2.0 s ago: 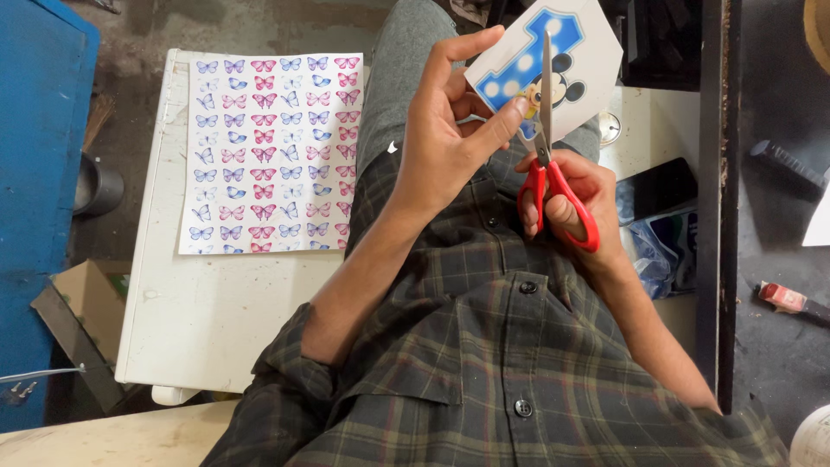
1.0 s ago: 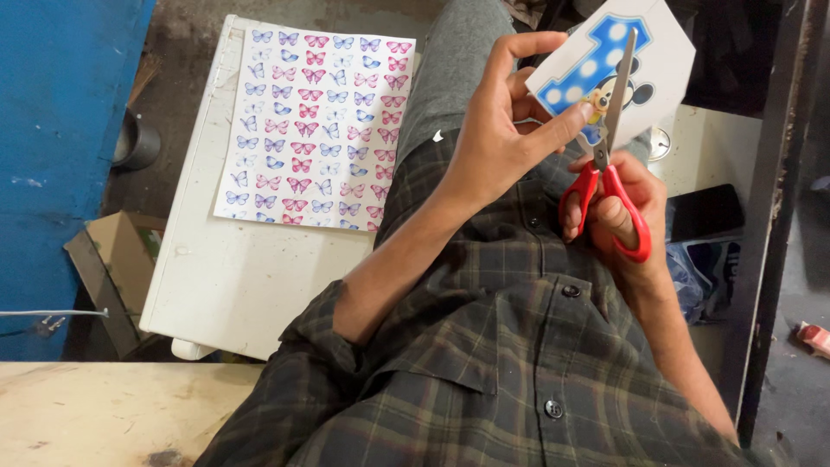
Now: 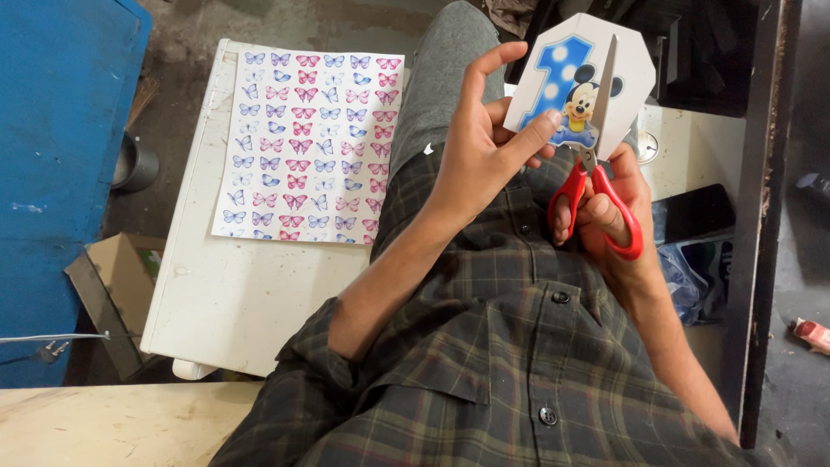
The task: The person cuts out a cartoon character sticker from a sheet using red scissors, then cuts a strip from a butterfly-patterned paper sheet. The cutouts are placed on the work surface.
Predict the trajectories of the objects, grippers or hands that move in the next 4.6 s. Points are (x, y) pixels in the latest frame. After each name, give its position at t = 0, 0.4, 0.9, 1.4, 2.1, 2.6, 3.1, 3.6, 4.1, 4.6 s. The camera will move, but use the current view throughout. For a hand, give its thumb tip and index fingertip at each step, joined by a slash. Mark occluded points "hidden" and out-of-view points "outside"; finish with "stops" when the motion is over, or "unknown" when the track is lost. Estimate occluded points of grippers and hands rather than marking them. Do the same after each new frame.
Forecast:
red-handled scissors: (589, 160) (589, 158) (592, 156) (596, 161) (599, 162) (611, 155) (614, 152) (612, 152) (611, 153) (605, 154)
Mickey Mouse number 1 paper cutout: (581, 86) (580, 87) (578, 88) (583, 91) (581, 98) (588, 104) (591, 107) (589, 107) (589, 108) (582, 107)
left hand: (552, 120)/(520, 50) (554, 122)/(523, 48) (558, 128)/(528, 36) (559, 132)/(533, 38) (566, 138)/(529, 55) (560, 136)/(522, 76) (563, 142)/(522, 88) (561, 144)/(521, 91) (561, 145)/(521, 91) (554, 142)/(515, 85)
right hand: (597, 200)/(585, 147) (594, 198)/(583, 143) (597, 195)/(587, 143) (602, 201)/(590, 135) (609, 203)/(589, 140) (624, 195)/(605, 154) (622, 193)/(610, 155) (612, 190)/(606, 161) (609, 192)/(604, 163) (601, 194)/(603, 165)

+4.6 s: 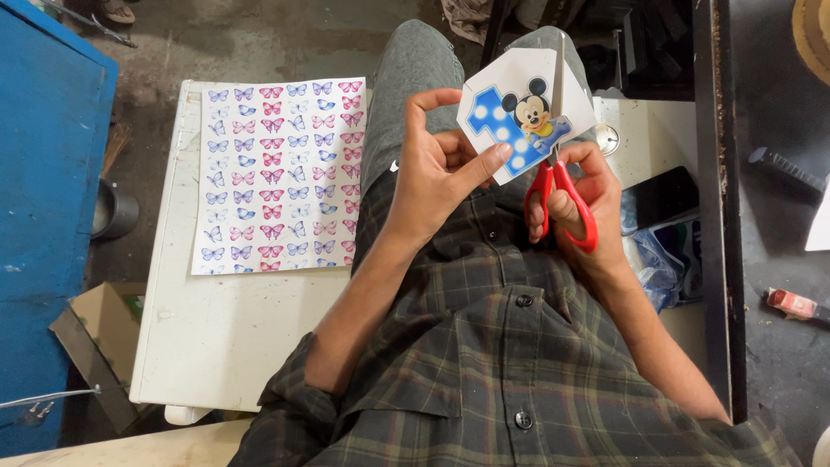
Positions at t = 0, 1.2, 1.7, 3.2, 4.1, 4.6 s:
red-handled scissors: (552, 154) (543, 160) (539, 162) (555, 162) (556, 178) (555, 181)
Mickey Mouse number 1 paper cutout: (524, 113) (511, 111) (505, 111) (525, 120) (530, 156) (526, 156)
left hand: (502, 149)/(459, 98) (481, 140)/(450, 79) (476, 135)/(449, 76) (495, 146)/(470, 92) (516, 137)/(503, 104) (515, 136)/(502, 103)
right hand: (552, 195)/(555, 164) (542, 207)/(551, 175) (537, 211)/(550, 179) (565, 199)/(553, 151) (580, 216)/(535, 153) (569, 223)/(537, 140)

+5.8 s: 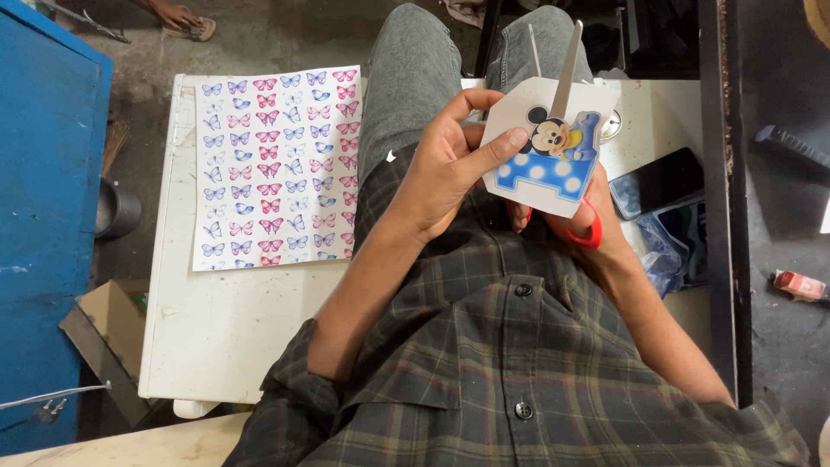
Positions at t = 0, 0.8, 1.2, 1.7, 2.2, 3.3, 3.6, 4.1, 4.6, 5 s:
red-handled scissors: (551, 153) (546, 151) (544, 153) (543, 152) (544, 151) (532, 155) (537, 149) (540, 146) (534, 144) (542, 136)
Mickey Mouse number 1 paper cutout: (547, 144) (543, 139) (529, 139) (529, 136) (516, 132) (485, 117) (494, 111) (492, 78) (489, 93) (500, 97)
left hand: (515, 138)/(510, 105) (514, 134)/(506, 106) (500, 125)/(489, 90) (502, 126)/(479, 81) (491, 115)/(461, 69) (484, 88)/(443, 34) (489, 116)/(452, 65) (471, 104)/(440, 75) (499, 108)/(494, 95) (508, 117)/(503, 102)
right hand: (548, 184)/(520, 174) (530, 177)/(529, 146) (571, 212)/(543, 116) (558, 207)/(546, 131) (555, 208)/(542, 123) (548, 214)/(543, 153) (548, 206)/(550, 147) (552, 199)/(549, 137) (554, 188)/(542, 128) (561, 180)/(543, 118)

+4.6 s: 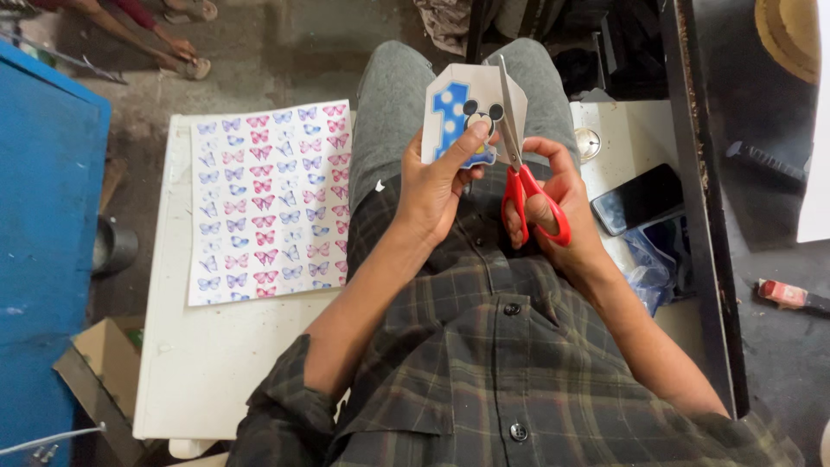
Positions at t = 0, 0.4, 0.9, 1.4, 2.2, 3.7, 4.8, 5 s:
red-handled scissors: (515, 161) (522, 154) (521, 157) (523, 155) (521, 158) (518, 162) (531, 160) (532, 160)
Mickey Mouse number 1 paper cutout: (472, 114) (482, 117) (482, 123) (487, 125) (483, 120) (479, 110) (488, 107) (496, 113)
left hand: (481, 128)/(476, 116) (490, 136)/(485, 122) (488, 140)/(485, 128) (494, 143)/(491, 127) (487, 139)/(475, 123) (470, 126)/(446, 103) (474, 122)/(452, 95) (482, 128)/(469, 104)
right hand: (534, 201)/(523, 146) (540, 194)/(523, 137) (539, 194)/(523, 140) (536, 192)/(525, 144) (530, 196)/(527, 151) (524, 205)/(529, 158) (550, 196)/(532, 158) (553, 192)/(535, 158)

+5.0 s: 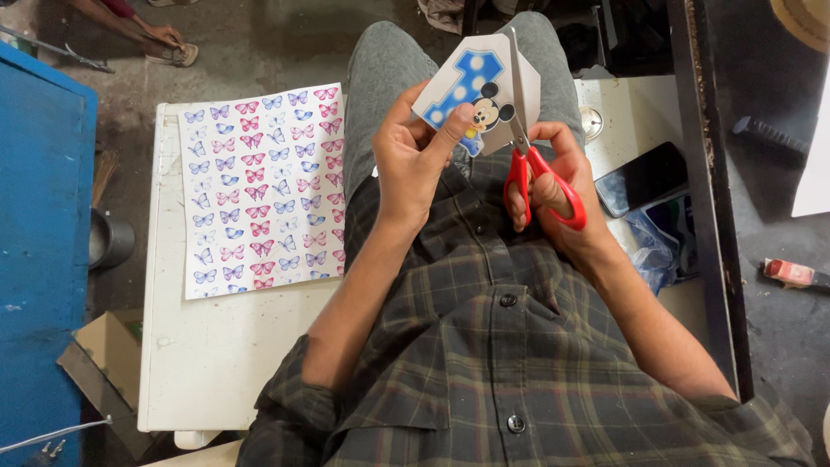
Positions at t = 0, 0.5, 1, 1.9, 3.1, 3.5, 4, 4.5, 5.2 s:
red-handled scissors: (521, 143) (516, 147) (512, 148) (525, 138) (518, 140) (519, 140) (512, 143) (511, 145) (505, 153)
Mickey Mouse number 1 paper cutout: (480, 93) (474, 92) (474, 79) (498, 62) (487, 74) (488, 75) (486, 75) (486, 74) (496, 74)
left hand: (466, 112)/(452, 86) (460, 108)/(429, 72) (453, 90)/(419, 56) (484, 116)/(436, 42) (481, 111)/(444, 51) (480, 111)/(444, 50) (472, 108)/(430, 50) (468, 107)/(429, 50) (467, 99)/(440, 51)
right hand: (543, 177)/(525, 139) (533, 190)/(523, 140) (529, 196)/(520, 142) (536, 177)/(527, 135) (543, 185)/(522, 138) (530, 179)/(524, 140) (526, 185)/(519, 140) (526, 192)/(518, 142) (525, 200)/(518, 149)

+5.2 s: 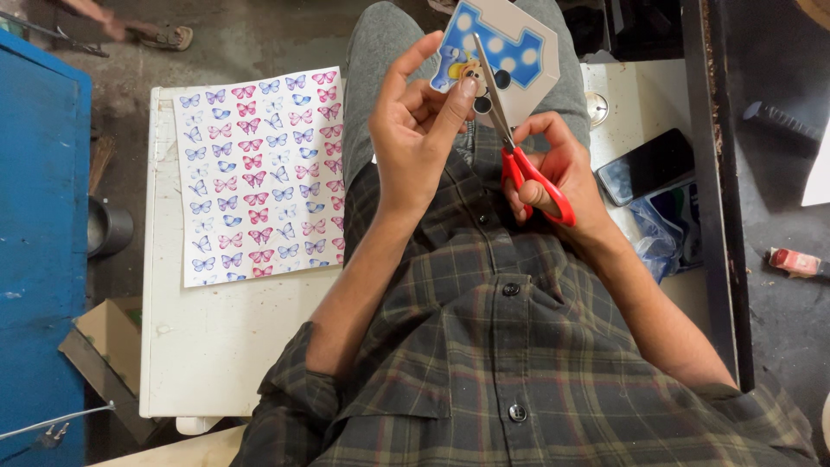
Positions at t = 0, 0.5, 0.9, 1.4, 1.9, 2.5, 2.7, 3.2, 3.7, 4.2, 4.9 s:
Mickey Mouse number 1 paper cutout: (498, 60) (500, 57) (502, 57) (505, 60) (509, 65) (517, 69) (517, 69) (521, 74) stops
left hand: (468, 86)/(440, 36) (467, 88)/(440, 40) (478, 92)/(444, 58) (475, 94)/(449, 45) (474, 92)/(451, 37) (474, 83)/(466, 36) (475, 82)/(467, 35) (484, 90)/(476, 34) (486, 93)/(480, 39) (487, 93)/(481, 41) (494, 100)/(485, 49)
right hand: (527, 192)/(520, 139) (530, 188)/(519, 137) (539, 182)/(522, 132) (531, 186)/(521, 135) (528, 192)/(519, 138) (526, 196)/(511, 137) (525, 197)/(511, 137) (541, 194)/(507, 110) (544, 198)/(504, 116) (538, 199)/(506, 116) (549, 196)/(508, 117)

